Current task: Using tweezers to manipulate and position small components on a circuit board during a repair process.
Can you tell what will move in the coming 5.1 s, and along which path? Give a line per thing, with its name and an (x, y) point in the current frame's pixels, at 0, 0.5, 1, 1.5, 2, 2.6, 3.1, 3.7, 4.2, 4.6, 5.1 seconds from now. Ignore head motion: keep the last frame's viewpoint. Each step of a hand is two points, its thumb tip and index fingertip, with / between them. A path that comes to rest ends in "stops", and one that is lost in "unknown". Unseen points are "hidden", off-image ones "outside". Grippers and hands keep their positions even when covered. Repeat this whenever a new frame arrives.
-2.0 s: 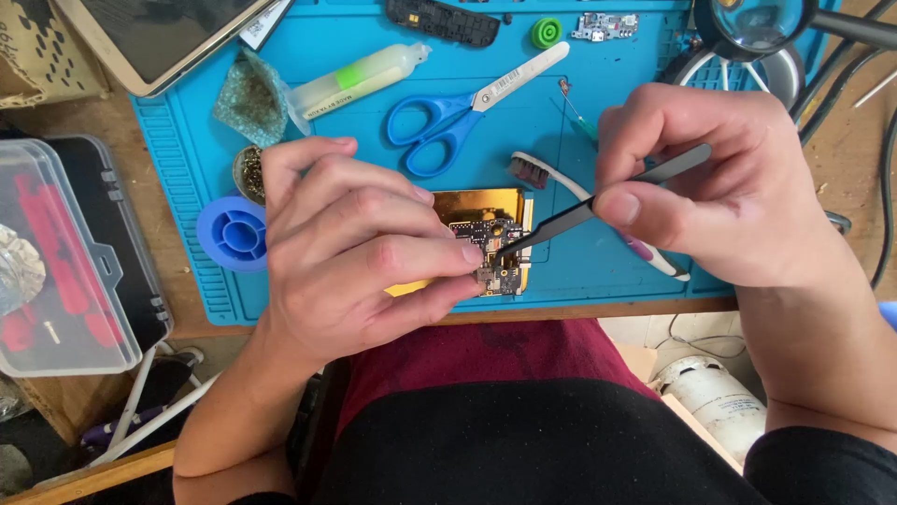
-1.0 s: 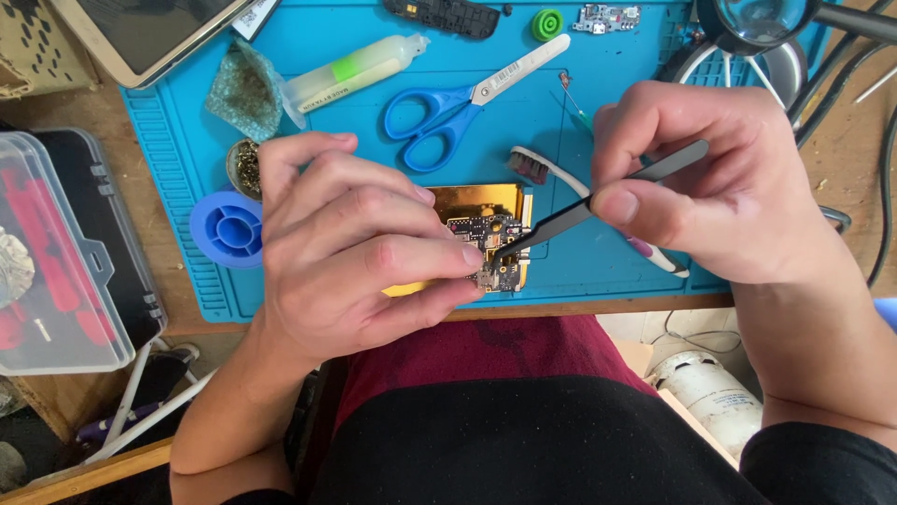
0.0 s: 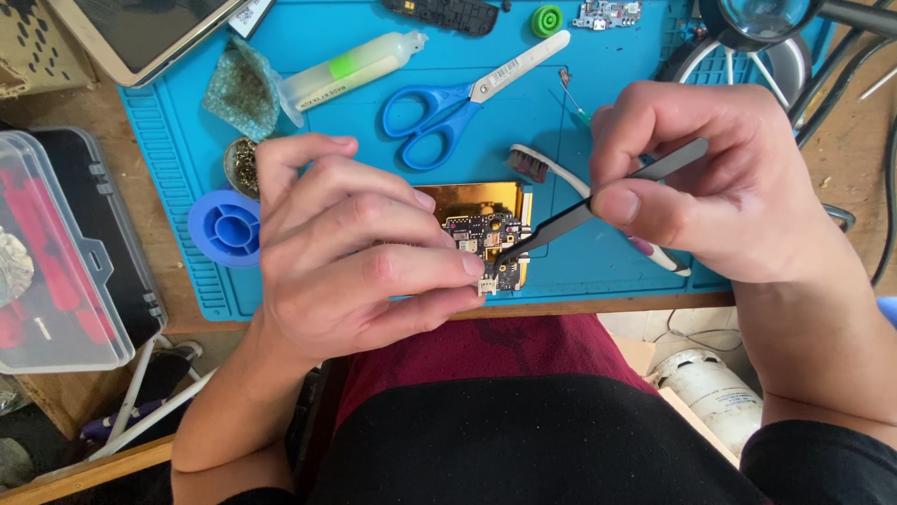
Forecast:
black curved tweezers: (594, 203) (586, 212) (596, 200) (573, 176) (563, 178) (561, 179) (561, 177) (564, 176) (603, 130) (597, 203) (556, 235)
left hand: (483, 286)/(474, 265) (486, 282)/(477, 260) (485, 271)/(469, 245) (416, 189)/(437, 238) (440, 175)/(457, 230) (446, 171)/(466, 227) (441, 176)/(461, 229) (448, 176)/(462, 227) (433, 171)/(454, 230) (430, 172)/(438, 220) (433, 168)/(438, 218)
right hand: (594, 197)/(617, 202) (587, 203)/(609, 204) (596, 193)/(620, 197) (571, 174)/(584, 172) (560, 178)/(568, 174) (559, 177)/(578, 173) (560, 175)/(581, 173) (560, 172)/(584, 170) (608, 124)/(618, 114) (595, 219)/(537, 180) (497, 218)/(498, 209)

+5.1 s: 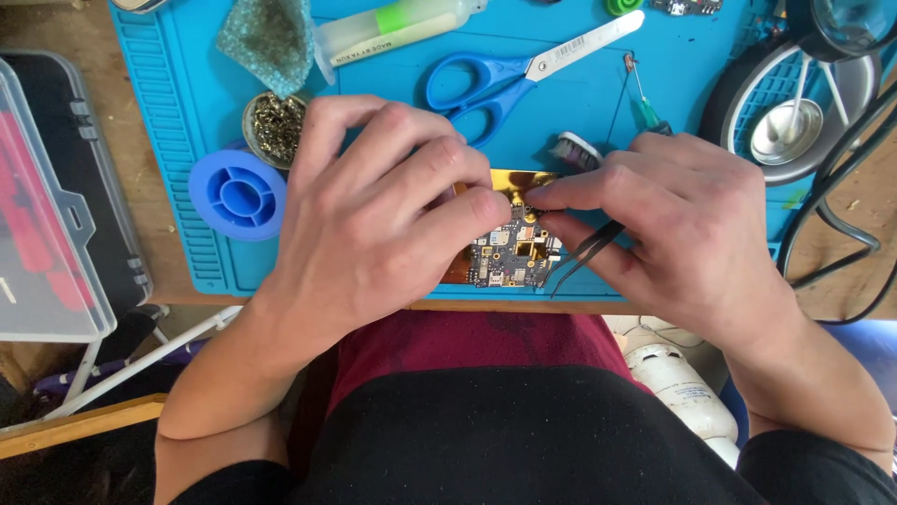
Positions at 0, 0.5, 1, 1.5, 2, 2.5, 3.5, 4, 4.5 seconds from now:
black curved tweezers: (605, 236) (596, 238) (598, 257) (597, 259) (593, 261) stops
left hand: (491, 149)/(488, 206) (492, 155)/(485, 208) (509, 169)/(492, 210) (506, 166)/(495, 216) (505, 157)/(500, 211) (498, 149)/(497, 208) stops
right hand: (542, 210)/(543, 200) (533, 214)/(538, 203) (565, 208)/(535, 208) (558, 246)/(526, 210) (567, 260)/(521, 210) stops

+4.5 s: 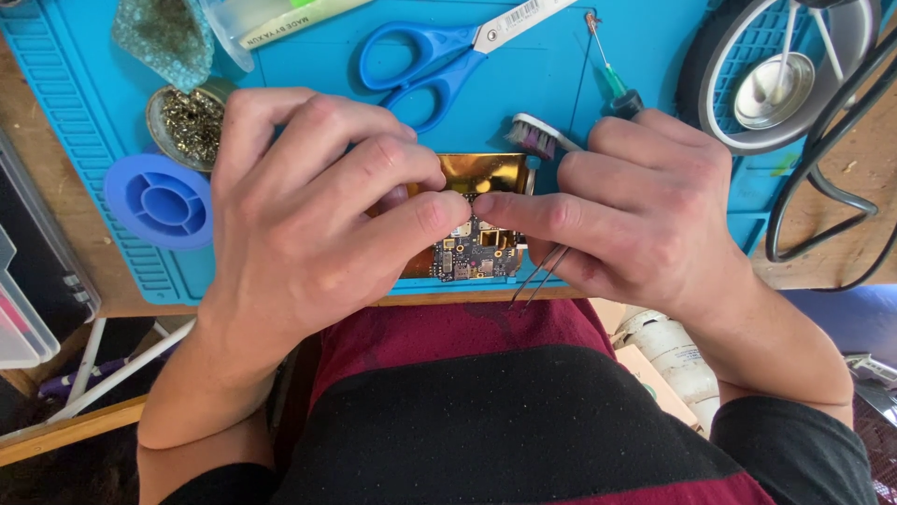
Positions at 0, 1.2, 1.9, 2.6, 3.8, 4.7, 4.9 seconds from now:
black curved tweezers: (556, 252) (558, 277) (560, 266) (565, 266) (562, 188) (553, 187) (551, 188)
white and purple toothbrush: (548, 135) (548, 135) (548, 135) (548, 135) (608, 105) (612, 102) (620, 99)
left hand: (442, 141)/(448, 205) (429, 142)/(436, 211) (431, 137)/(434, 207) (435, 132)/(454, 183) (421, 129)/(429, 204) (444, 137)/(458, 193) (440, 136)/(454, 193)
right hand: (530, 253)/(480, 200) (509, 267)/(484, 225) (505, 263)/(488, 211) (503, 262)/(499, 214) (548, 212)/(564, 167) (535, 213)/(570, 157) (535, 216)/(568, 160)

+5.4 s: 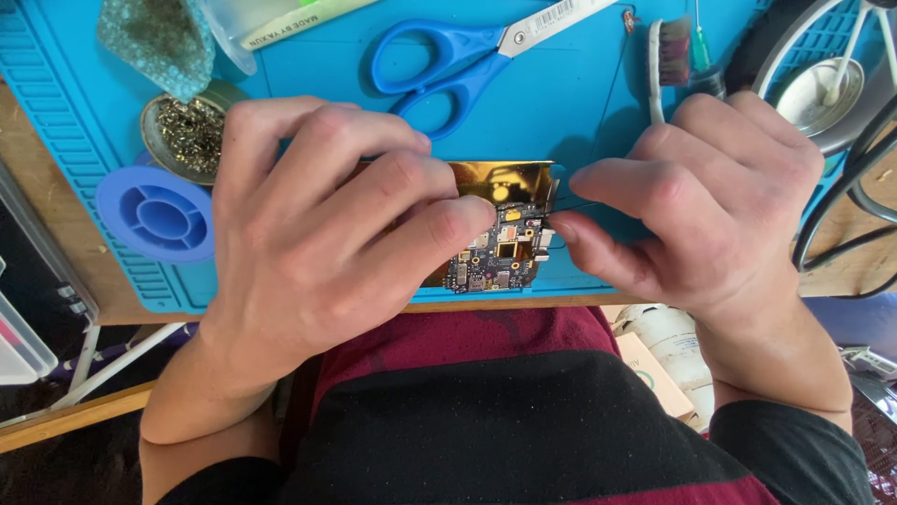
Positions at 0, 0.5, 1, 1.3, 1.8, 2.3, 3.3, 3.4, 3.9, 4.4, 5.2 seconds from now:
black curved tweezers: (572, 208) (570, 212) (576, 214) (573, 216) (572, 219) (588, 250) (561, 238) stops
white and purple toothbrush: (656, 112) (656, 112) (668, 117) (668, 127) stops
left hand: (459, 149)/(470, 215) (462, 148)/(475, 208) (453, 160)/(448, 235) (459, 156)/(459, 228) (464, 154)/(463, 220) (465, 156)/(476, 206) stops
right hand: (556, 238)/(592, 176) (550, 246)/(585, 183) (560, 245)/(597, 192) (553, 243)/(592, 192) (553, 253)/(598, 195) (568, 279)/(617, 231) (543, 263)/(585, 219) (544, 266)/(586, 218) (543, 262)/(584, 218) (541, 266)/(582, 221) (538, 275)/(580, 218)

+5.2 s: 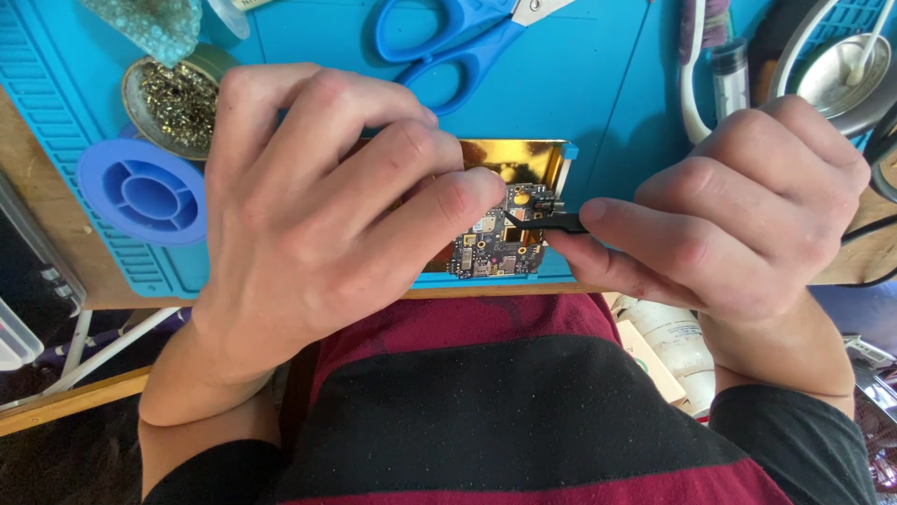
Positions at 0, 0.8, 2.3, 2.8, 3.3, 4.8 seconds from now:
black curved tweezers: (569, 223) (597, 201) (660, 166) (674, 174) (656, 174) (663, 166)
left hand: (475, 131)/(481, 186) (450, 121)/(490, 187) (496, 262)/(546, 251) (503, 248)/(540, 241) (483, 243)/(548, 240) (461, 178)/(526, 166)
right hand: (545, 261)/(591, 202) (570, 229)/(633, 175) (630, 193)/(671, 133) (652, 201)/(667, 144) (634, 197)/(662, 138) (633, 176)/(668, 129)

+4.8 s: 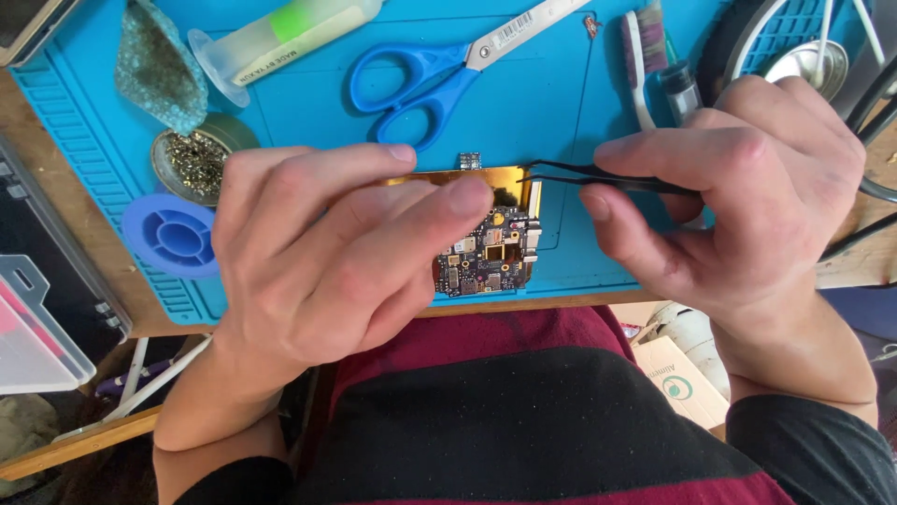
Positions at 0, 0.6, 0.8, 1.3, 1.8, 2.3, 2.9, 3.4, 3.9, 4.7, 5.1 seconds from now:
black curved tweezers: (617, 180) (552, 168) (547, 172) (541, 175) (602, 205) (633, 298) (613, 312) (647, 329) (637, 311) (623, 286) (615, 274)
small silver connector: (469, 161) hidden hidden hidden hidden hidden (529, 431) (534, 389) (532, 375) (526, 342) hidden
left hand: (416, 204)/(467, 190) (390, 173)/(485, 133) (390, 166)/(485, 134) (389, 175)/(487, 140) (457, 221)/(473, 218) (546, 393)/(545, 367) (539, 434)/(541, 387) (539, 420)/(555, 374) (532, 398)/(554, 358) (542, 390)/(516, 335) (530, 348)/(502, 314)
right hand: (589, 191)/(620, 146) (567, 170)/(578, 147) (563, 174)/(571, 150) (557, 172)/(568, 153) (576, 214)/(592, 188) (621, 320)/(618, 300) (602, 335)/(603, 309) (572, 365)/(557, 338) (556, 360)/(557, 342) (537, 317)/(550, 309) (526, 300)/(540, 292)

